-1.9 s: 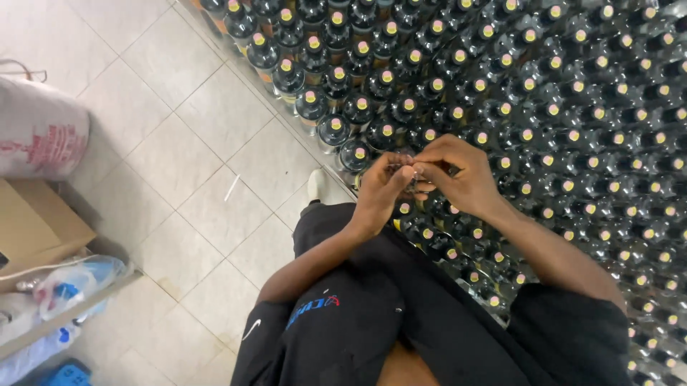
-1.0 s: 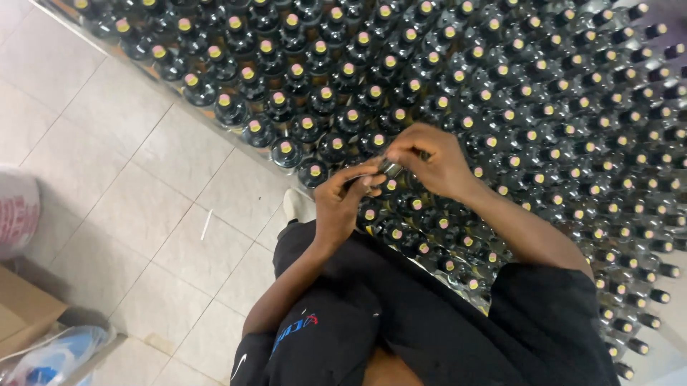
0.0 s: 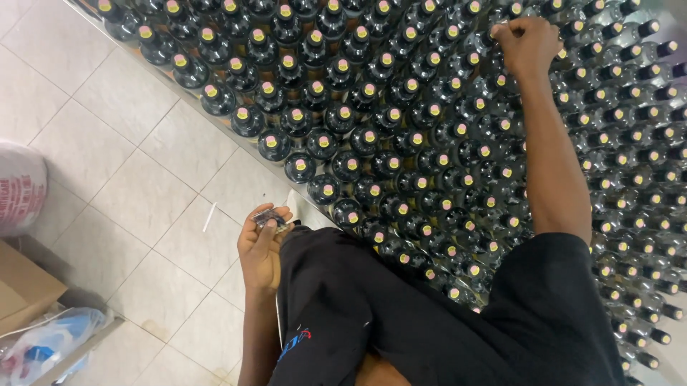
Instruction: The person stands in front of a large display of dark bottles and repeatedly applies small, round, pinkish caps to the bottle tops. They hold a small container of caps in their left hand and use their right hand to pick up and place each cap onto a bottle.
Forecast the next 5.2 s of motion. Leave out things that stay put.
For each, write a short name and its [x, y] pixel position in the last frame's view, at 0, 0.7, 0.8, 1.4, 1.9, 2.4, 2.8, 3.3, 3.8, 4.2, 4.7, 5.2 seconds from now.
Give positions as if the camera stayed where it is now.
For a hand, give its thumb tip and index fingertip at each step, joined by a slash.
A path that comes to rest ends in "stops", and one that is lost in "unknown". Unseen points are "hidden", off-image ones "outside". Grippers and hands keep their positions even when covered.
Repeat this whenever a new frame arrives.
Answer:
bunch of clear plastic cap seals: [270, 221] [278, 220] [276, 221] [283, 242] [313, 216] [348, 215] [342, 217] [340, 217] [341, 217] [338, 217] stops
left hand: [272, 220]/[271, 208] [283, 220]/[280, 210] [281, 222]/[276, 212] [287, 240]/[283, 230] [326, 212]/[318, 201] [365, 220]/[357, 204] [355, 215]/[350, 204] [349, 214]/[347, 204] [354, 215]/[352, 205] [352, 214]/[350, 205] stops
right hand: [494, 23]/[507, 47] [485, 29]/[494, 40] [476, 38]/[495, 48] [480, 32]/[501, 41] [382, 156]/[386, 132] [368, 208]/[362, 202] [357, 210]/[350, 206] [357, 207]/[354, 202] [359, 204]/[357, 203] [357, 205]/[354, 203] [351, 207]/[351, 205] [351, 208]/[351, 207]

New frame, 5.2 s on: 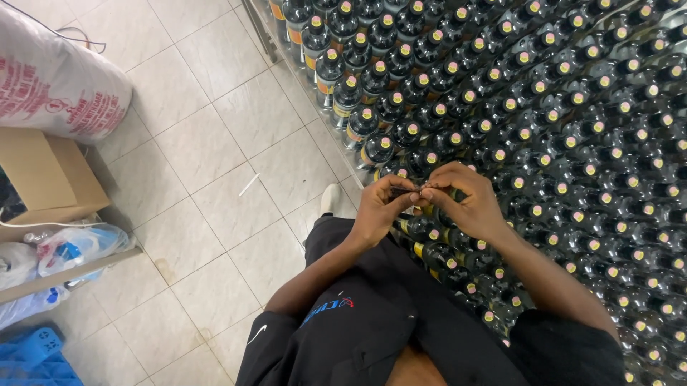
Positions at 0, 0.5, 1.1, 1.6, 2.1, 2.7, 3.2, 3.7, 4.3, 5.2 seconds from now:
bunch of clear plastic cap seals: [406, 194] [368, 196] [316, 206] [306, 190] [303, 180] [323, 190] [340, 196] [417, 204] [462, 194] [418, 151]
clear plastic cap seal: [424, 191] [541, 126] [614, 104] [607, 130] [609, 135] [604, 129] [597, 126] hidden hidden hidden
left hand: [421, 195]/[419, 188] [378, 193]/[375, 189] [319, 203]/[317, 196] [307, 188]/[307, 181] [306, 176]/[305, 168] [325, 185]/[323, 179] [344, 192]/[342, 184] [424, 209]/[422, 197] [469, 207]/[469, 195] [431, 156]/[429, 154]
right hand: [426, 190]/[425, 190] [554, 112]/[552, 120] [632, 91]/[629, 112] [619, 126]/[628, 150] [620, 133]/[616, 150] [612, 122]/[615, 145] [597, 130]/[611, 142] [582, 127]/[602, 146] [482, 202]/[482, 199] [575, 167]/[569, 182]

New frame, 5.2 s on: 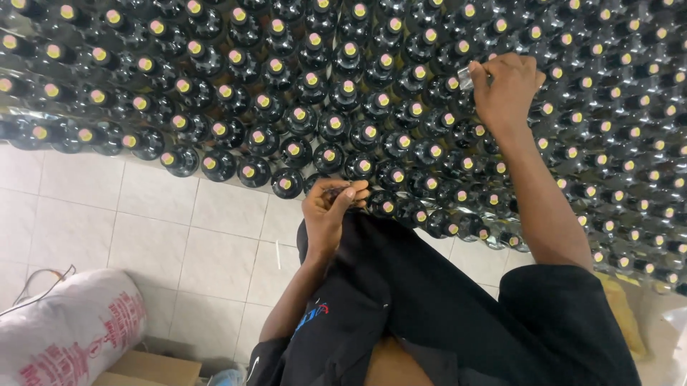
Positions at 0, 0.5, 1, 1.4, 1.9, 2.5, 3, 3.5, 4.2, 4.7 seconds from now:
bunch of clear plastic cap seals: [339, 195] [341, 193] [346, 187] [381, 182] [379, 190] [344, 192] [344, 192] [350, 182] [374, 182] [341, 187]
clear plastic cap seal: [466, 78] [458, 84] [453, 85] hidden hidden hidden hidden hidden hidden hidden
clear plastic cap seal: hidden hidden hidden hidden [472, 97] [476, 41] [470, 49] [464, 48] hidden hidden
clear plastic cap seal: hidden hidden hidden hidden hidden hidden hidden hidden [431, 107] [442, 31]
left hand: [352, 190]/[349, 188] [352, 188]/[349, 186] [348, 190]/[351, 173] [381, 186]/[378, 171] [396, 187]/[392, 181] [357, 186]/[354, 186] [357, 185]/[354, 185] [349, 183]/[356, 165] [387, 176]/[383, 173] [349, 181]/[346, 182]
right hand: [471, 63]/[479, 74] [445, 78]/[461, 76] [439, 93]/[460, 76] [398, 191]/[399, 166] [480, 89]/[473, 100] [483, 24]/[499, 53] [450, 46]/[466, 41] [457, 55]/[474, 30] [437, 101]/[431, 109] [447, 12]/[472, 42]

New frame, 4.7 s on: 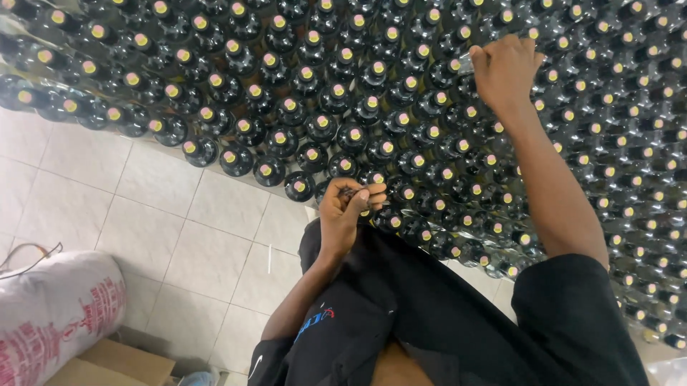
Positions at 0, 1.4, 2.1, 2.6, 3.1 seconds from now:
bunch of clear plastic cap seals: [355, 195] [353, 200] [404, 208] [388, 218] [344, 208]
clear plastic cap seal: [466, 62] [450, 67] hidden hidden hidden
clear plastic cap seal: hidden hidden hidden [455, 172] [431, 157]
left hand: [364, 191]/[361, 192] [364, 195]/[360, 195] [415, 210]/[409, 198] [403, 214]/[399, 212] [351, 202]/[349, 203]
right hand: [473, 45]/[492, 76] [433, 71]/[459, 59] [421, 213]/[419, 198] [467, 161]/[465, 172] [437, 150]/[442, 164]

